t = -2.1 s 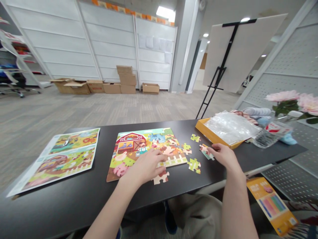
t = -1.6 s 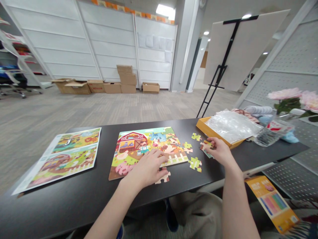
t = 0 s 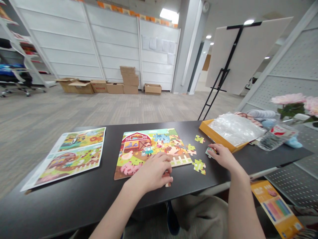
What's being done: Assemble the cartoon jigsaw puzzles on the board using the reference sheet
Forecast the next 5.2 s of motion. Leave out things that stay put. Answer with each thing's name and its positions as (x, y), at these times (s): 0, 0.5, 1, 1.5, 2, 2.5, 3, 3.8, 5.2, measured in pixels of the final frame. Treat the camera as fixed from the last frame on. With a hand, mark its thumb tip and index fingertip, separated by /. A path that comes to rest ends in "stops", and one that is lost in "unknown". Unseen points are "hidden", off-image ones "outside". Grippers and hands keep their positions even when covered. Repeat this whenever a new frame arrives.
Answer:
pale teal puzzle piece: (210, 153) (210, 154) (188, 136) (170, 131) (172, 130) (171, 130) hidden hidden hidden
large green puzzle piece: (199, 166) (199, 166) (199, 166) (199, 166) (199, 166) (199, 166) (199, 166) (201, 164) (157, 131)
left hand: (172, 181)/(170, 177) (172, 179)/(169, 176) (169, 172)/(169, 166) (163, 167)/(160, 163) (164, 166)/(161, 163) (161, 163)/(159, 161) (162, 160)/(161, 160) (164, 157)/(162, 157) (148, 156)/(147, 155)
right hand: (208, 151)/(207, 148) (205, 154)/(209, 150) (188, 130)/(191, 131) (170, 127)/(173, 126) (169, 129)/(169, 128) (169, 130)/(169, 130) (199, 146)/(200, 143) (203, 168)/(206, 162) (156, 129)/(162, 128)

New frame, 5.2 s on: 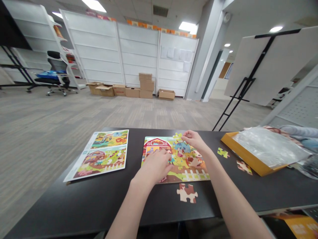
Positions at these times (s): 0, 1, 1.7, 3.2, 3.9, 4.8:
large green puzzle piece: (178, 138) (180, 146) (177, 145) hidden hidden hidden
small green puzzle piece: (223, 153) (223, 153) (223, 153) (194, 143) (190, 145) (189, 145)
right hand: (179, 137)/(184, 137) (181, 146)/(182, 146) (179, 146)/(176, 144) (194, 141)/(195, 137) (192, 145)/(190, 144) (192, 144)/(190, 142)

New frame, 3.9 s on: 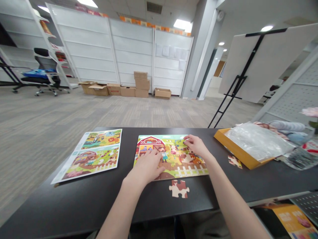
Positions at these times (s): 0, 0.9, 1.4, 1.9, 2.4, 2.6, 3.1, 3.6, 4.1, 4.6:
left hand: (162, 167)/(161, 160) (162, 167)/(161, 161) (162, 167)/(161, 160) (162, 167)/(161, 160) (162, 167)/(162, 161) (162, 167)/(161, 161) (162, 167)/(162, 160) (162, 167)/(162, 160) (167, 164)/(165, 162) (177, 204)/(177, 192)
right hand: (185, 143)/(184, 141) (185, 142)/(184, 140) (182, 147)/(183, 141) (182, 146)/(182, 141) (181, 147)/(182, 141) (181, 147)/(182, 141) (180, 146)/(180, 143) (181, 145)/(180, 144) (211, 138)/(209, 137) (210, 137)/(208, 137)

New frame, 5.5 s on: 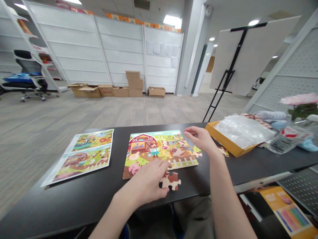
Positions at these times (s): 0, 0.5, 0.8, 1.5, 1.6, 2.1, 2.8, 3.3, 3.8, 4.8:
brown and cream cow puzzle piece: (170, 181) (170, 148) (176, 140) (175, 143) stops
left hand: (165, 188)/(170, 171) (165, 158)/(168, 148) (161, 158)/(160, 151) (176, 158)/(173, 146) (178, 159)/(174, 146) stops
right hand: (185, 134)/(184, 134) (170, 154)/(170, 146) (178, 138)/(180, 137) (175, 142)/(175, 141) (175, 143)/(174, 141) (176, 146)/(175, 143) (183, 152)/(182, 153) (178, 146)/(178, 146) stops

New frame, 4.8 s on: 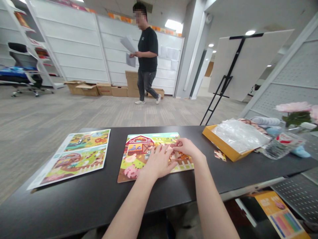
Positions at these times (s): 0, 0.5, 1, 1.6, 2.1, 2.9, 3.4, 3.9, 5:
right hand: (174, 149)/(176, 148) (176, 151)/(177, 149) (175, 149)/(177, 149) (181, 154)/(183, 159) (178, 150)/(182, 157) (176, 149)/(181, 156) (175, 150)/(181, 154) (176, 150)/(176, 148) (176, 147)/(176, 146)

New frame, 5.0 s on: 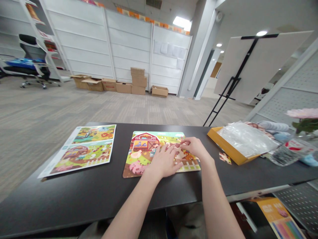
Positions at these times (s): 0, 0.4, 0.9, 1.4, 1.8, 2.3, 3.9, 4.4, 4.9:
green and pink puzzle piece: hidden hidden (200, 159) (200, 159) (200, 159) (200, 159) (202, 152) (173, 145) (167, 150)
right hand: (181, 147)/(180, 145) (184, 149)/(179, 151) (185, 145)/(184, 142) (191, 149)/(183, 147) (184, 147)/(182, 146) (185, 150)/(182, 145) (200, 155)/(205, 152) (178, 145)/(176, 142) (170, 149)/(170, 148)

